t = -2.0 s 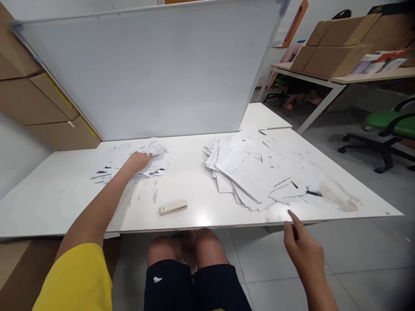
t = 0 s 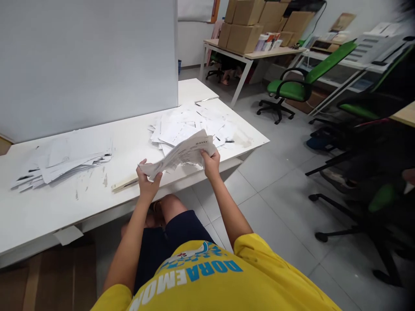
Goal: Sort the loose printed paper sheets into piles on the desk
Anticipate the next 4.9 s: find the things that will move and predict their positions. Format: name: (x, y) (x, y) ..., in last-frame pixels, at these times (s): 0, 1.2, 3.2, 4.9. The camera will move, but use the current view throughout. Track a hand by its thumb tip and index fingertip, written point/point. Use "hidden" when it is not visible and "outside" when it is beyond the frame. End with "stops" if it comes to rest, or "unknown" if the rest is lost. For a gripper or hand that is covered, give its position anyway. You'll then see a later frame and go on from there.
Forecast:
bundle of table-printed sheets: (180, 153) (172, 158) hidden (181, 227)
left hand: (160, 171)/(145, 159) (154, 166)/(149, 164) unknown
right hand: (201, 148)/(202, 145) (195, 154)/(196, 149) unknown

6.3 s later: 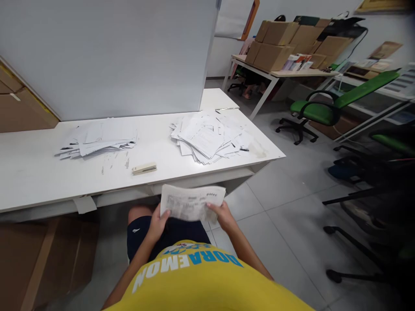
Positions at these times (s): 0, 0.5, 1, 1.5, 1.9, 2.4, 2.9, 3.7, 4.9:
bundle of table-printed sheets: (191, 203) (191, 157) (185, 171) (181, 172) (180, 173) (181, 173) (179, 173) (207, 132) (207, 132)
bundle of white sheets with a stamp: hidden hidden hidden hidden hidden hidden hidden (104, 132) (176, 170)
left hand: (170, 208)/(168, 201) (171, 162)/(168, 157) (166, 178)/(160, 172) (152, 171)/(148, 166) (162, 150)/(158, 143) (167, 153)/(163, 145) (159, 145)/(160, 146) (135, 139)/(138, 135) (167, 183)/(176, 172)
right hand: (207, 201)/(206, 197) (204, 157)/(203, 157) (202, 172)/(200, 169) (196, 173)/(194, 170) (195, 173)/(194, 170) (196, 171)/(195, 170) (195, 173)/(194, 172) (224, 150)/(234, 146) (190, 177)/(188, 173)

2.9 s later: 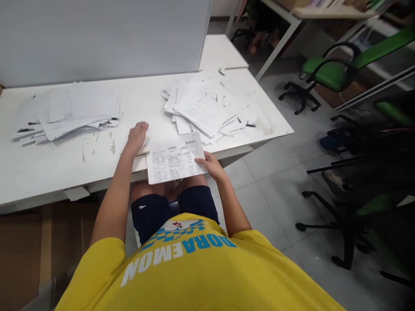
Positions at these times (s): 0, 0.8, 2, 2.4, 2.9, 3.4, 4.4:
bundle of table-printed sheets: (176, 159) (209, 104) stops
bundle of white sheets with a stamp: hidden (63, 107) (171, 156) (177, 146) (170, 141) (168, 140) (177, 155)
cream stapler: (139, 150) (127, 154) (127, 154) (127, 154) (127, 154) (127, 154) (140, 151)
left hand: (147, 124)/(148, 124) (113, 117)/(117, 110) (162, 171)/(172, 158) (158, 157)/(135, 134) (147, 146)/(138, 139) (147, 146)/(142, 142) (147, 150)/(145, 140)
right hand: (194, 158)/(192, 155) (226, 126)/(237, 121) (189, 165)/(186, 158) (209, 149)/(205, 150) (194, 143)/(192, 137) (193, 145)/(190, 139) (198, 155)/(193, 151)

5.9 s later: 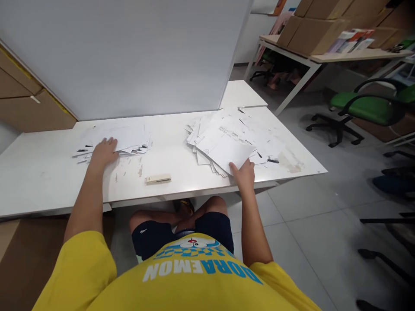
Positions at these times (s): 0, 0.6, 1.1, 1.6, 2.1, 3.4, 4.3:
bundle of mostly blank white sheets: (123, 138) (141, 146) (161, 153) (154, 148) (157, 156) (199, 186) (199, 184)
left hand: (117, 153)/(115, 140) (132, 161)/(134, 155) (153, 165)/(155, 157) (134, 158)/(113, 149) (128, 162)/(109, 152) (169, 178)/(168, 166) (169, 181)/(171, 169)
right hand: (233, 164)/(242, 160) (223, 176)/(224, 170) (177, 150)/(177, 145) (177, 146)/(177, 140) (182, 145)/(181, 144) (220, 184)/(220, 183) (220, 181)/(220, 180)

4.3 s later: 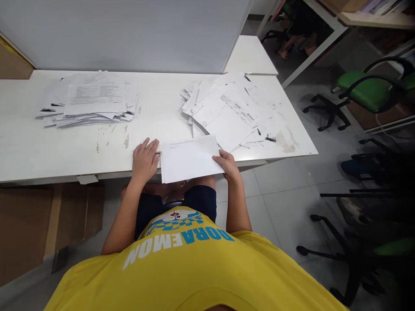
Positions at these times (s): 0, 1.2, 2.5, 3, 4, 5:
bundle of mostly blank white sheets: (191, 159) (191, 161) (190, 160) (189, 160) (186, 161) (220, 120)
left hand: (157, 155)/(160, 141) (157, 155)/(159, 141) (157, 155)/(159, 140) (158, 156)/(159, 140) (159, 161)/(163, 142) (128, 131)/(123, 111)
right hand: (212, 157)/(212, 155) (213, 159)/(212, 158) (214, 158)/(214, 160) (212, 158)/(211, 159) (208, 158)/(206, 156) (242, 130)/(247, 121)

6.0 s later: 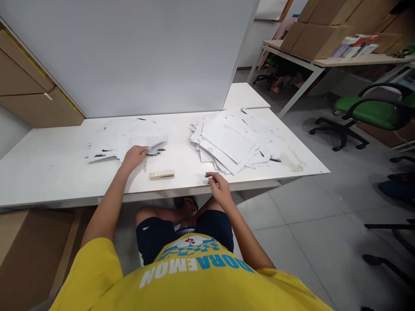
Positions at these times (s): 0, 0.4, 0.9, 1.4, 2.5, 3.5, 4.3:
bundle of text-printed sheets: (144, 143) (172, 148) (169, 153) (162, 143) (185, 122) (214, 156) (208, 156)
left hand: (147, 150)/(148, 150) (169, 158)/(173, 154) (147, 152)/(147, 150) (141, 154)/(127, 149) (123, 157)/(107, 158) (187, 163)/(180, 157) (183, 165)/(170, 152)
right hand: (210, 179)/(205, 176) (197, 147)/(190, 152) (189, 157)/(187, 153) (185, 146)/(182, 144) (200, 136)/(197, 132) (232, 158)/(234, 150) (233, 156)/(233, 151)

